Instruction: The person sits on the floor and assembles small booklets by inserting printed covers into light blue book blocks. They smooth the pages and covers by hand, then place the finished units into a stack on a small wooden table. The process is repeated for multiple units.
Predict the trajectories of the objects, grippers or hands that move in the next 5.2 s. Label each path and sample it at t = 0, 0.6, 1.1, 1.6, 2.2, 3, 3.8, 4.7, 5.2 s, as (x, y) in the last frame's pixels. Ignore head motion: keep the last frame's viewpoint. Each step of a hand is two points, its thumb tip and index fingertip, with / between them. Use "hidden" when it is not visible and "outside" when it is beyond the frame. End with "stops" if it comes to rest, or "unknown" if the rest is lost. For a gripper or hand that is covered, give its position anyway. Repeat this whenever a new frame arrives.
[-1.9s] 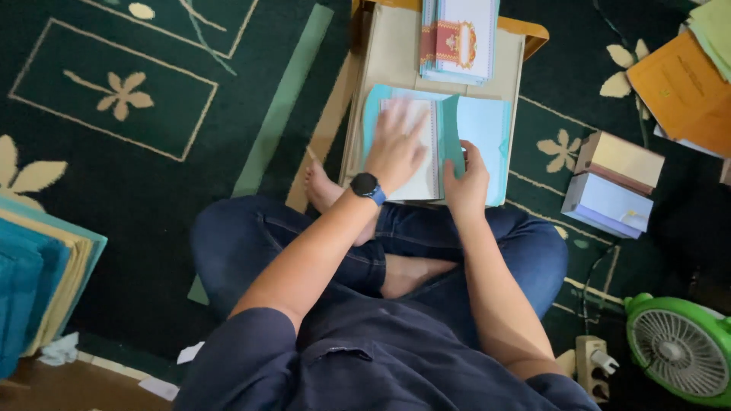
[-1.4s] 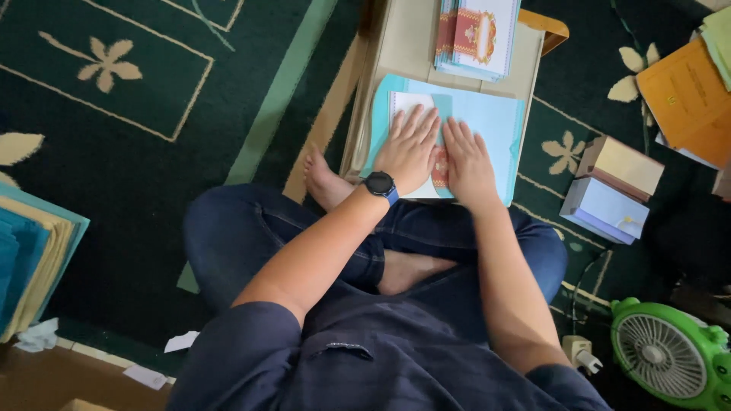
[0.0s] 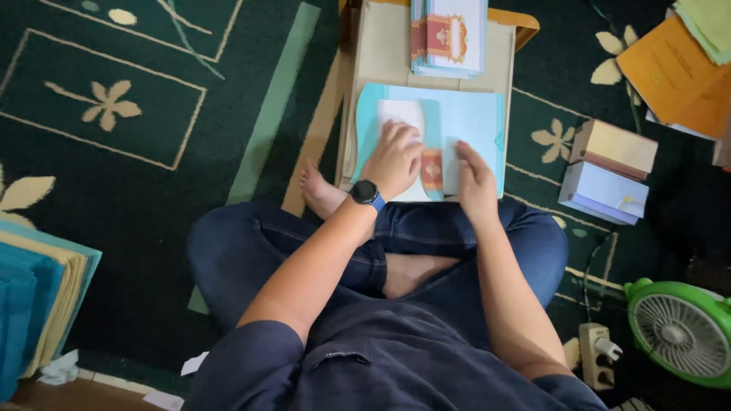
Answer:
turquoise and white invitation card: (411, 148) (416, 143) (419, 140) (404, 140) (399, 134) (379, 114) (388, 141) (413, 131) (408, 129)
left hand: (420, 154)/(422, 148) (417, 152)/(439, 145) (415, 151)/(436, 148) (420, 146)/(422, 126) (409, 140)/(414, 117) (394, 121)/(401, 92) (393, 168)/(408, 147) (416, 197)/(432, 149) (414, 186)/(421, 134)
right hand: (466, 167)/(457, 147) (443, 159)/(449, 156) (462, 157)/(464, 152) (434, 154)/(430, 137) (422, 142)/(424, 111) (409, 131)/(409, 98) (466, 120)/(444, 108) (444, 150)/(436, 139) (457, 134)/(447, 118)

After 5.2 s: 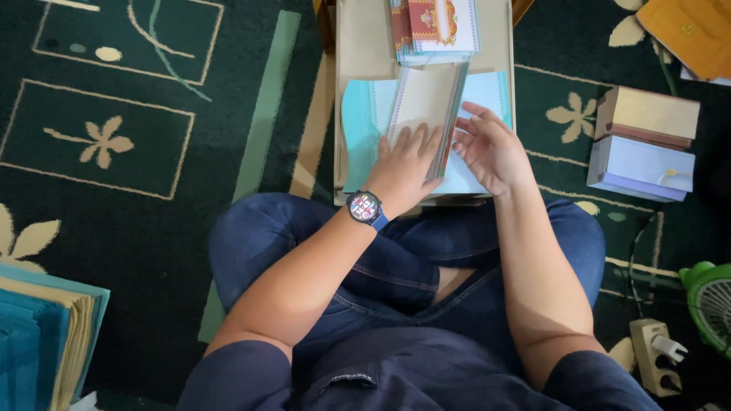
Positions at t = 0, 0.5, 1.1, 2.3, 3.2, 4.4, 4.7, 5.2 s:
stack of folded invitation cards: (435, 29) (435, 29) (435, 29) (492, 82) (486, 128) (454, 145) (441, 144) (442, 143)
turquoise and white invitation card: (426, 120) (445, 83) (443, 25) hidden hidden hidden hidden hidden
left hand: (438, 176)/(440, 124) (452, 167)/(458, 107) (427, 136)/(418, 101) (439, 117)/(374, 66) (449, 143)/(421, 99) (395, 151)/(392, 150) (399, 150)/(399, 142) (417, 150)/(410, 149)
right hand: (477, 118)/(465, 104) (474, 129)/(492, 108) (428, 61)/(418, 49) (505, 124)/(526, 93) (487, 149)/(494, 111) (485, 156)/(523, 88) (488, 136)/(468, 109) (477, 132)/(466, 126)

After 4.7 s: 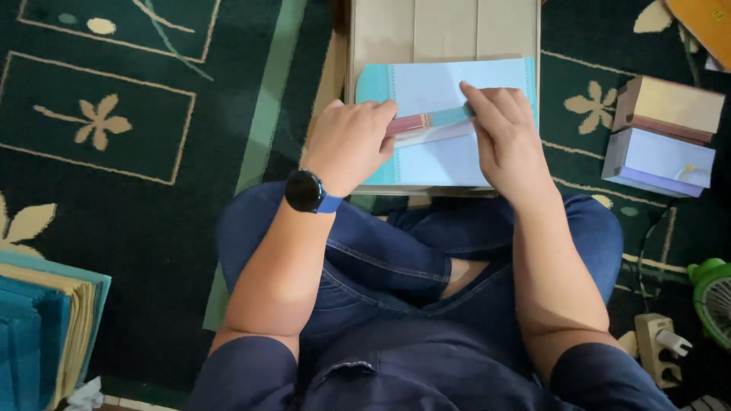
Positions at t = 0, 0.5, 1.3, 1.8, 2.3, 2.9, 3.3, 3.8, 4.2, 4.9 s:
stack of folded invitation cards: (428, 122) (430, 121) (484, 86) (461, 78) (432, 12) (421, 21) stops
turquoise and white invitation card: (440, 94) (440, 94) (440, 94) (440, 94) (440, 94) (440, 94) (440, 94) (465, 106) (424, 113) (413, 127)
left hand: (391, 131)/(391, 123) (408, 130)/(401, 130) (435, 109)/(424, 95) (435, 110)/(413, 81) (419, 119)/(423, 114) (425, 121)/(429, 99) (444, 131)/(448, 108) (456, 129)/(455, 117) (422, 91)/(391, 49) (428, 115)/(420, 82)
right hand: (480, 114)/(458, 86) (470, 111)/(458, 105) (476, 114)/(485, 86) (464, 112)/(471, 86) (472, 3)/outside (497, 2)/outside (500, 136)/(530, 117) (519, 127)/(483, 119) (449, 153)/(447, 136) (440, 141)/(451, 104)

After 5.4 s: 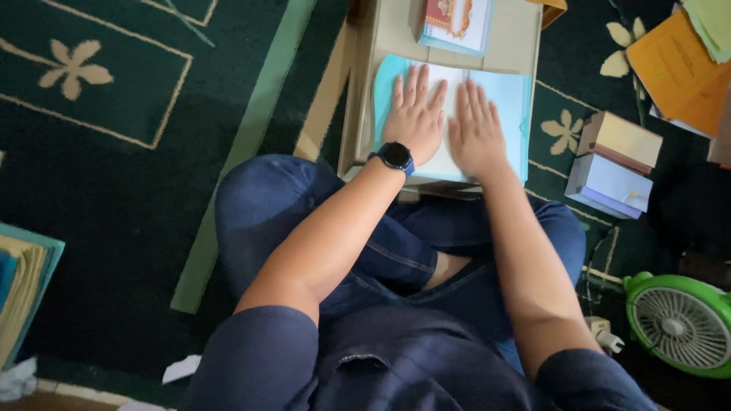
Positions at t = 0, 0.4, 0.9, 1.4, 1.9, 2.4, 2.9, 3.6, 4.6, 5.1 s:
turquoise and white invitation card: (434, 123) (434, 120) (421, 116) (444, 99) (417, 113) (406, 121) (407, 125) (410, 121) (410, 122) (417, 129)
left hand: (443, 112)/(442, 79) (438, 113)/(439, 79) (430, 158)/(459, 118) (441, 56)/(437, 46) (411, 103)/(435, 65) (425, 115)/(427, 87) (426, 120)/(424, 87) (417, 110)/(419, 99) (427, 122)/(446, 80) (428, 112)/(426, 82)
right hand: (451, 121)/(465, 86) (450, 105)/(461, 74) (506, 121)/(515, 97) (529, 121)/(517, 111) (452, 136)/(458, 109) (443, 131)/(434, 99) (448, 171)/(437, 134) (453, 155)/(442, 129) (436, 151)/(446, 126) (435, 114)/(434, 77)

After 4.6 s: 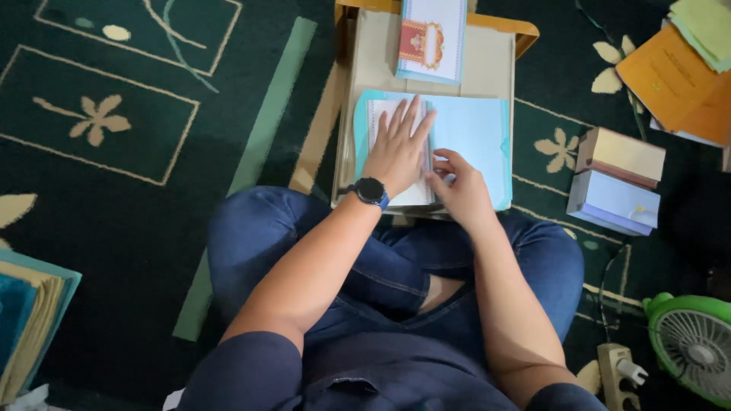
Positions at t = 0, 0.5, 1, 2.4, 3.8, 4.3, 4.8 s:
turquoise and white invitation card: (400, 152) (407, 158) (402, 155) (452, 124) (430, 72) (442, 33) (429, 50)
left hand: (419, 151)/(433, 111) (419, 141)/(416, 114) (418, 142)/(420, 116) (410, 109)/(411, 89) (399, 98)/(395, 86) (415, 129)/(418, 114) (423, 138)/(425, 122)
right hand: (427, 178)/(436, 154) (425, 143)/(424, 109) (427, 183)/(434, 147) (475, 133)/(493, 102) (431, 128)/(437, 109) (461, 40)/(481, 25) (465, 60)/(514, 24)

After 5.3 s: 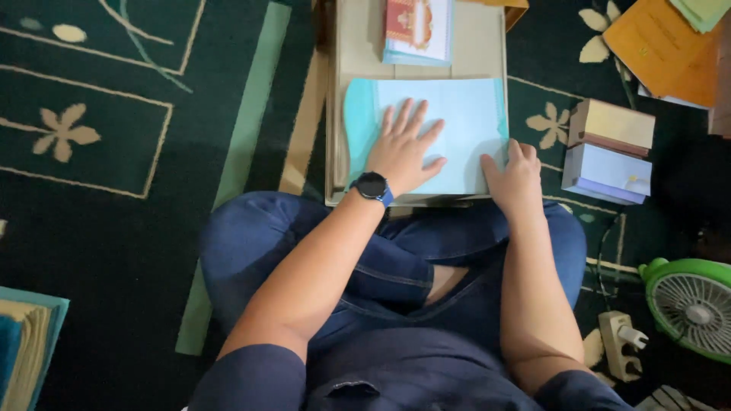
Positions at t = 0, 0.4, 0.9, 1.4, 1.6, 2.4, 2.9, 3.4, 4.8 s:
turquoise and white invitation card: (434, 137) (433, 130) (410, 141) (400, 145) (405, 148) (410, 148) (404, 139) (372, 168) (388, 151)
left hand: (443, 161)/(440, 122) (399, 124)/(401, 106) (421, 134)/(412, 100) (418, 135)/(405, 102) (420, 139)/(410, 104) (408, 134)/(397, 101) (426, 189)/(438, 144) (395, 191)/(402, 131) (401, 132)/(395, 100)
right hand: (484, 160)/(511, 142) (486, 173)/(452, 157) (449, 168)/(439, 145) (422, 155)/(426, 119) (421, 145)/(426, 109) (420, 131)/(424, 96) (500, 125)/(495, 103) (514, 111)/(500, 105) (415, 133)/(399, 100)

